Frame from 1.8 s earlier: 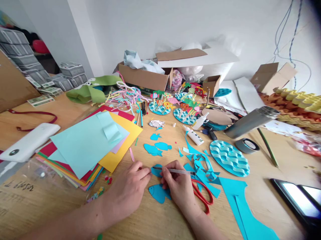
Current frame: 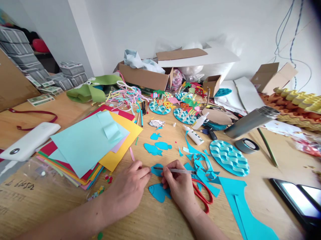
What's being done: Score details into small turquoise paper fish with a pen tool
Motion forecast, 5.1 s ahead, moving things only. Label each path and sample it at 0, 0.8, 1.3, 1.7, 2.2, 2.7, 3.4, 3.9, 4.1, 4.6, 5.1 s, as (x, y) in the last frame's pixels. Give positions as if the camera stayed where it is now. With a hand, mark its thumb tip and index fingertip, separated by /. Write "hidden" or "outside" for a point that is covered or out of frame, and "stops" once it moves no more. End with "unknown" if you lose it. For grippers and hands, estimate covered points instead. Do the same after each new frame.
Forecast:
slim translucent pen tool: (175, 171) (175, 171) (175, 171) (175, 171) (175, 171) (175, 172) (174, 172) (174, 172) (174, 172) (180, 173) (183, 174)
left hand: (138, 182)/(152, 179) (138, 182)/(152, 179) (138, 182)/(152, 179) (138, 181)/(152, 179) (138, 181)/(152, 179) (138, 181)/(151, 178) (139, 181)/(152, 177) (139, 180)/(152, 179) (139, 181)/(152, 179) (139, 179)/(154, 177) (135, 172)/(149, 172)
right hand: (161, 164)/(166, 172) (161, 164)/(167, 173) (162, 164)/(167, 174) (161, 165)/(167, 174) (161, 166)/(167, 174) (161, 166)/(167, 175) (161, 167)/(167, 174) (161, 167)/(167, 175) (160, 167)/(167, 175) (169, 165)/(172, 174) (172, 165)/(174, 174)

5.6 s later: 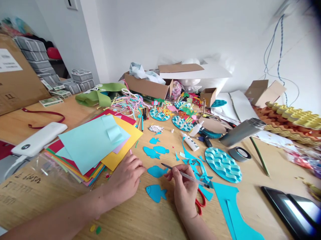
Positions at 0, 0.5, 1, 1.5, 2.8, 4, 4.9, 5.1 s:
slim translucent pen tool: (183, 174) (180, 171) (178, 172) (176, 173) (172, 171) (177, 168) stops
left hand: (135, 174)/(147, 175) (136, 175)/(150, 173) (138, 175)/(147, 182) (137, 177)/(143, 186) (138, 174)/(143, 181) (147, 198)/(155, 179) (145, 193)/(156, 182) (146, 191)/(155, 181)
right hand: (174, 165)/(175, 173) (173, 164)/(173, 168) (169, 165)/(169, 170) (165, 165)/(166, 171) (161, 166)/(164, 171) (169, 162)/(170, 168) (169, 161)/(169, 168) (167, 162)/(167, 168)

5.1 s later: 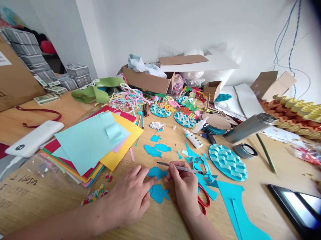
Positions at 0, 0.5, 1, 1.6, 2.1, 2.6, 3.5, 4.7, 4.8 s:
slim translucent pen tool: (179, 167) (175, 169) (175, 168) (172, 168) stops
right hand: (169, 162)/(169, 167) (166, 163)/(167, 170) (166, 162)/(168, 169) (162, 163)/(164, 171) stops

